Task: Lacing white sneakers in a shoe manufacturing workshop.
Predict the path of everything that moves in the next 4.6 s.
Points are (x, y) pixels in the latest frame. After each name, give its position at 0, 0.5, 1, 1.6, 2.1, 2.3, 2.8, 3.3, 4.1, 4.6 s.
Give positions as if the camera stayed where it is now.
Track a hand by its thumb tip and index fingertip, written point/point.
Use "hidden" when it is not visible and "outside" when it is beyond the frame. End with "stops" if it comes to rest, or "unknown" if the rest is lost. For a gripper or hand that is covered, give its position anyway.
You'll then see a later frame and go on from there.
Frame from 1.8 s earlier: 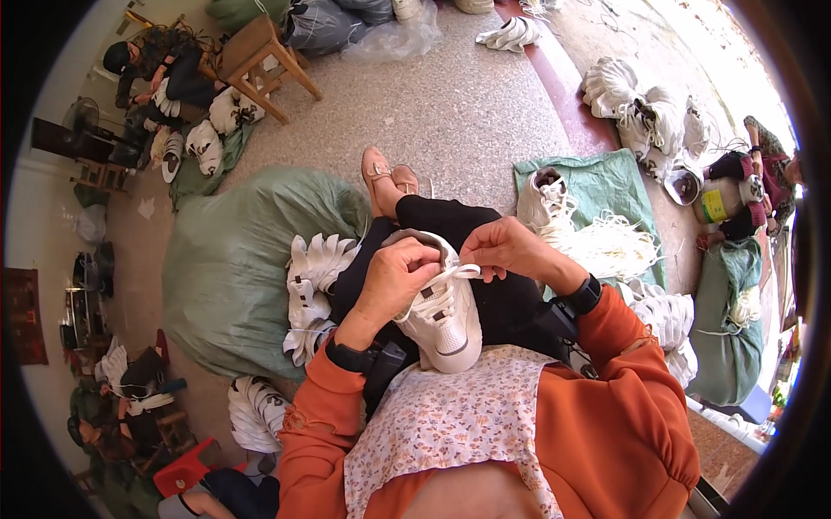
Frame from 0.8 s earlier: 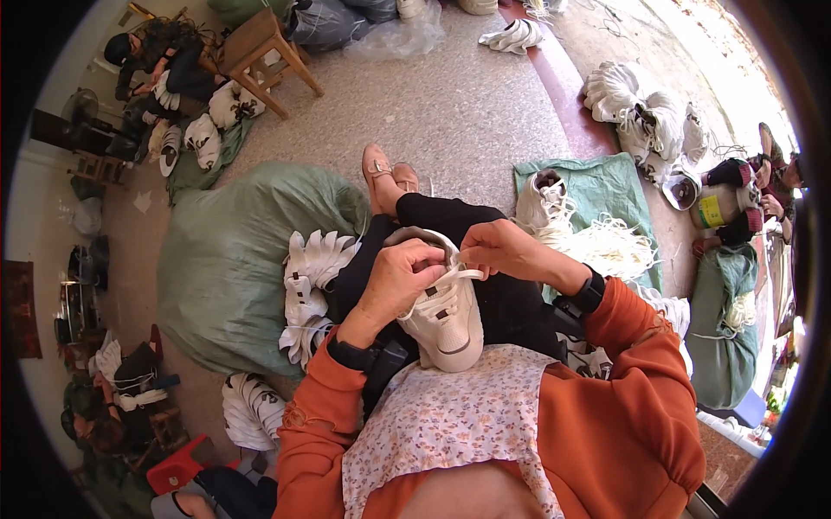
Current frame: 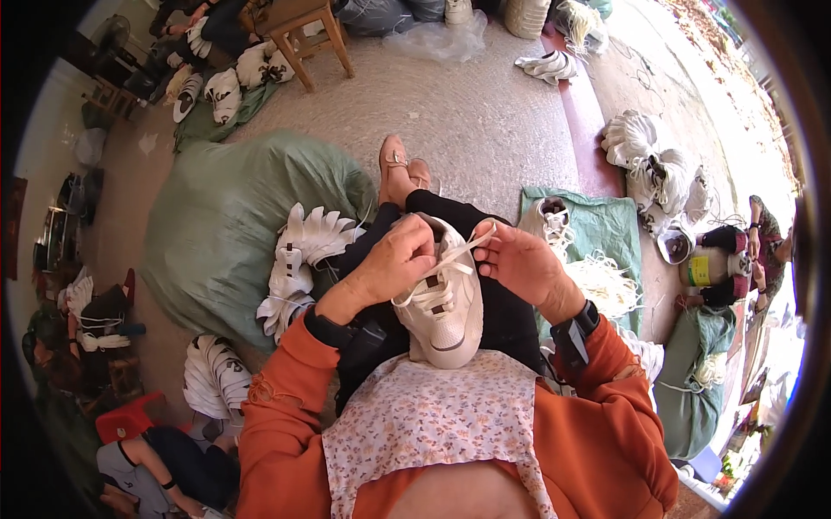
white shoelace: (445, 266) (446, 273) (428, 277) (448, 278) (451, 277) (435, 277) (415, 276) (385, 275) (431, 284) (430, 283)
left hand: (428, 259)/(420, 254) (434, 262)/(425, 258) (372, 234)/(368, 217) (444, 261)/(450, 254) (446, 261)/(449, 251) (410, 256)/(412, 254) (355, 280)/(383, 269) (252, 267)/(270, 258) (395, 269)/(399, 278) (399, 271)/(388, 273)
right hand: (502, 223)/(479, 234) (470, 221)/(462, 219) (464, 228)/(458, 238) (474, 261)/(475, 261) (500, 244)/(490, 244) (499, 251)/(477, 244) (440, 259)/(434, 257) (438, 276)/(432, 271) (426, 269)/(418, 262) (426, 273)/(417, 264)

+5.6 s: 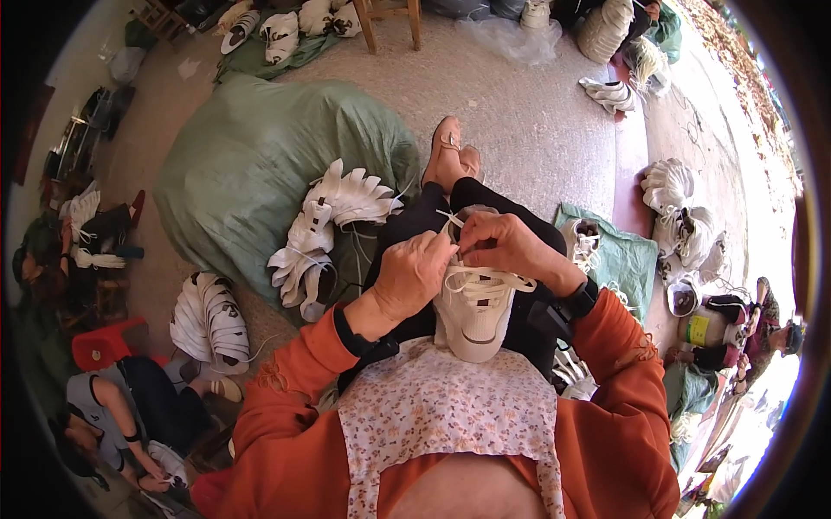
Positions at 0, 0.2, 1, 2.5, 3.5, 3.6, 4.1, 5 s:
stack of white laced sneaker uppers: (475, 289) (475, 289) (477, 288) (481, 286) (473, 287) (476, 287) (541, 294) (547, 320)
white shoelace: (478, 276) (477, 277) (477, 278) (487, 271) (481, 271) (485, 277) (562, 334) (568, 362)
single white sneaker upper: hidden hidden hidden hidden hidden hidden (474, 297) (471, 315)
left hand: (454, 248)/(439, 254) (451, 255)/(432, 259) (446, 258)/(428, 265) (451, 281)/(442, 276) (454, 226)/(449, 209) (459, 226)/(460, 213) (474, 227)/(469, 234) (547, 267)/(552, 242)
right hand: (467, 264)/(462, 252) (464, 263)/(460, 252) (459, 265)/(457, 255) (574, 201)/(570, 196) (517, 236)/(512, 233) (509, 230)/(501, 221) (563, 267)/(550, 234) (575, 300)/(551, 260)

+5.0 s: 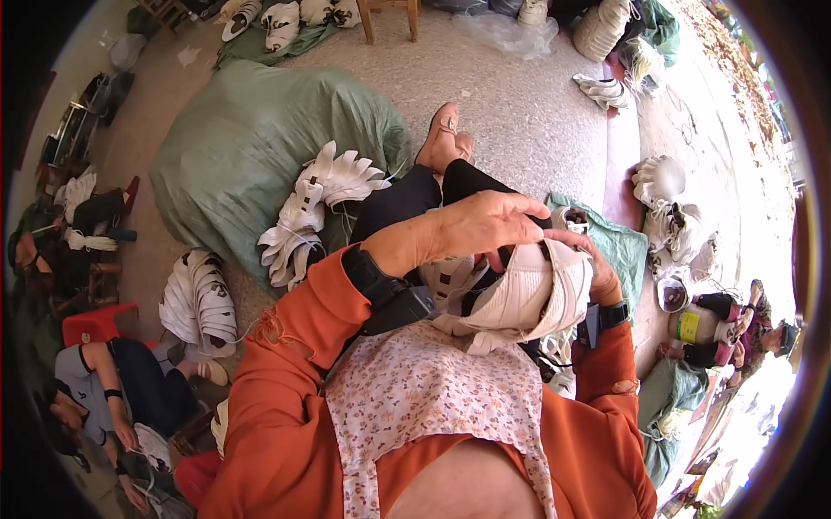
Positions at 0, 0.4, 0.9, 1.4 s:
stack of white laced sneaker uppers: (532, 292) (530, 295) (514, 277) (479, 271)
single white sneaker upper: (454, 282) (453, 262) (431, 243) (407, 229)
left hand: (530, 233)/(537, 213) (468, 240)/(465, 211) (425, 227)/(438, 185) (342, 170)/(363, 142)
right hand: (560, 271)/(536, 233) (554, 285)/(535, 245) (552, 262)/(549, 229) (464, 208)/(469, 199)

